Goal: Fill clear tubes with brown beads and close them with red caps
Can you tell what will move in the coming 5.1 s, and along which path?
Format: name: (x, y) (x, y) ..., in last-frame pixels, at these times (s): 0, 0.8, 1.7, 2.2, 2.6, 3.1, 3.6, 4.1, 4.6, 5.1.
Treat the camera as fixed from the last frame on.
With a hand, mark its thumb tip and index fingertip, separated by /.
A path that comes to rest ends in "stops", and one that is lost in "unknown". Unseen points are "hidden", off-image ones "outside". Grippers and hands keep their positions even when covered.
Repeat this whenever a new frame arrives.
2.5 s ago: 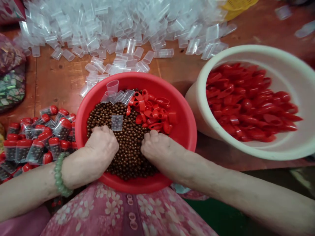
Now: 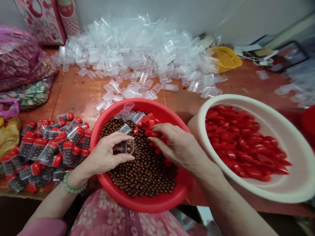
clear plastic tube: (124, 147) (121, 141) (134, 147) (140, 154) (136, 145) (128, 144) (130, 147) (130, 150) (132, 151) (130, 145)
red cap: (153, 133) (147, 145) (156, 141) (156, 134) (151, 135) (141, 131) (141, 132) (135, 133) stops
left hand: (134, 158)/(136, 141) (140, 144)/(134, 141) (145, 156)/(145, 142) (153, 171)/(157, 160) (151, 160)/(151, 150) (135, 160)/(142, 141) (139, 166)/(145, 146) (138, 173)/(145, 154) (139, 170)/(145, 157) (137, 157)/(140, 149)
right hand: (150, 137)/(149, 134) (147, 149)/(149, 142) (156, 142)/(161, 137) (157, 135)/(156, 125) (153, 136)/(153, 129) (141, 131)/(141, 124) (141, 132)/(141, 124) (134, 134)/(133, 128) stops

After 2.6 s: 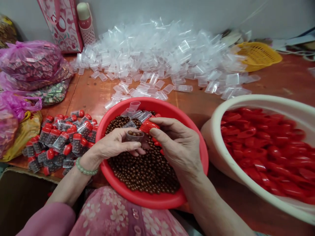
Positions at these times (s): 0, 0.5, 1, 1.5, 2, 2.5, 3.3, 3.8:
clear plastic tube: (134, 136) (128, 136) (129, 138) (129, 141) (131, 142) (131, 138) (129, 135) (127, 133)
red cap: (149, 127) (141, 124) (140, 125) (134, 125) (134, 127) (133, 127) (132, 125) (140, 123)
left hand: (146, 149)/(150, 143) (132, 150)/(142, 135) (135, 154)/(144, 139) (133, 159)/(144, 146) (135, 158)/(144, 149) (135, 147)/(140, 142) (135, 142)/(137, 142) (134, 139)/(136, 137)
right hand: (151, 129)/(151, 123) (140, 124)/(141, 118) (140, 125)/(140, 118) (133, 126)/(133, 121) (134, 128)/(133, 122) (133, 129)/(133, 123) (132, 126)/(130, 121) (140, 124)/(139, 118)

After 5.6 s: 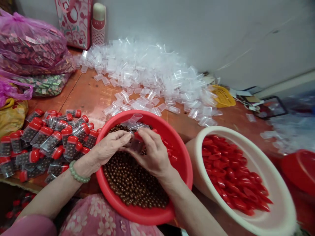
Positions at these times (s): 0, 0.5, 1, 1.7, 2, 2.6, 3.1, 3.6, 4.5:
clear plastic tube: (137, 144) (137, 141) (139, 142) (86, 141) (66, 141) hidden hidden hidden hidden
clear plastic tube: hidden hidden hidden hidden (138, 162) (131, 163) (132, 157) (130, 144) (138, 147)
red cap: (139, 135) (139, 130) (141, 132) (92, 132) (72, 133) hidden hidden hidden hidden
red cap: hidden hidden hidden hidden (140, 140) (140, 140) (140, 140) (139, 140) (158, 147)
left hand: (135, 135)/(136, 139) (141, 146)/(145, 141) (144, 148)/(149, 145) (90, 146)/(92, 138) (75, 143)/(72, 129) (130, 172)/(139, 154) (136, 164)/(135, 163) (137, 153)/(138, 149) (156, 156)/(146, 149)
right hand: (132, 142)/(147, 126) (126, 146)/(137, 122) (131, 148)/(137, 126) (132, 155)/(136, 132) (147, 151)/(143, 149) (140, 168)/(133, 161) (147, 162)/(145, 162) (138, 142)/(133, 139) (179, 138)/(172, 130)

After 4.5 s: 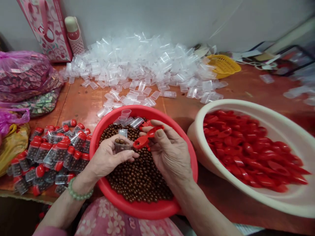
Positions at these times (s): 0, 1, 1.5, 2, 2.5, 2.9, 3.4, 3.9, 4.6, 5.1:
clear plastic tube: (123, 145) (122, 140) (125, 142) (123, 140) (121, 142) (121, 140) (120, 141) (120, 142) (115, 142) (118, 149)
red cap: (141, 141) (142, 139) (143, 136) (139, 132) (122, 134) (136, 139) (121, 133) (122, 134) (115, 134) (119, 139)
left hand: (138, 150)/(131, 145) (134, 149)/(132, 143) (133, 147)/(134, 141) (132, 147)/(130, 142) (129, 152)/(130, 146) (128, 149)/(128, 146) (128, 150)/(128, 145) (127, 149)/(127, 145) (122, 147)/(122, 150) (117, 129)/(123, 140)
right hand: (156, 128)/(152, 121) (143, 142)/(141, 136) (143, 136)/(141, 129) (139, 134)/(137, 123) (123, 136)/(116, 129) (138, 143)/(130, 138) (123, 135)/(119, 128) (124, 137)/(120, 134) (112, 151)/(113, 129) (113, 153)/(111, 136)

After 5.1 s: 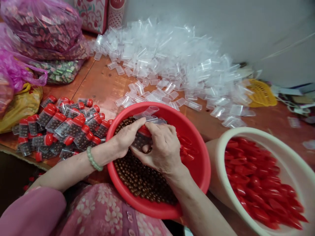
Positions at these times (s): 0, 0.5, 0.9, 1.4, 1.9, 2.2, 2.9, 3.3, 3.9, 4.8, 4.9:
clear plastic tube: (141, 141) (124, 155) (92, 129) hidden hidden hidden hidden hidden hidden hidden hidden
clear plastic tube: (142, 128) (142, 128) (140, 130) (139, 129) (139, 139) (127, 141) (137, 144) (145, 145) (140, 141) stops
red cap: (145, 131) (129, 147) (99, 129) hidden hidden hidden hidden hidden hidden hidden hidden
right hand: (134, 143)/(142, 125) (131, 156)/(131, 135) (145, 136)/(145, 130) (144, 133)/(137, 127) (146, 137)/(140, 138) (132, 148)/(124, 147) (143, 153)/(137, 138) (150, 153)/(146, 136) (173, 141)/(173, 138) (163, 140)/(162, 138) (165, 142)/(163, 139)

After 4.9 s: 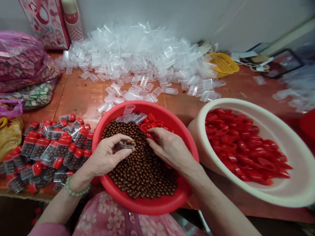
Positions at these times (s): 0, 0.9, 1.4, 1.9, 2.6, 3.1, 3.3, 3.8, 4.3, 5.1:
clear plastic tube: (125, 146) (120, 140) (127, 147) (123, 144) (123, 146) (121, 143) (120, 143) (123, 147) (121, 148) (117, 151)
red cap: (150, 136) (131, 135) (135, 132) (131, 138) (124, 138) (123, 136) (121, 136) (123, 141) (123, 140) (119, 140)
left hand: (132, 150)/(135, 143) (130, 144)/(132, 136) (135, 151)/(136, 147) (135, 149)/(135, 146) (135, 152)/(134, 150) (133, 148)/(130, 149) (133, 149)/(130, 150) (132, 153)/(132, 153) (135, 152)/(131, 152) (115, 132)/(129, 147)
right hand: (149, 138)/(147, 136) (132, 139)/(131, 135) (138, 134)/(131, 127) (133, 141)/(129, 137) (126, 140)/(124, 137) (125, 138)/(126, 135) (125, 138)/(125, 136) (128, 145)/(124, 144) (120, 161)/(121, 137) (113, 155)/(111, 136)

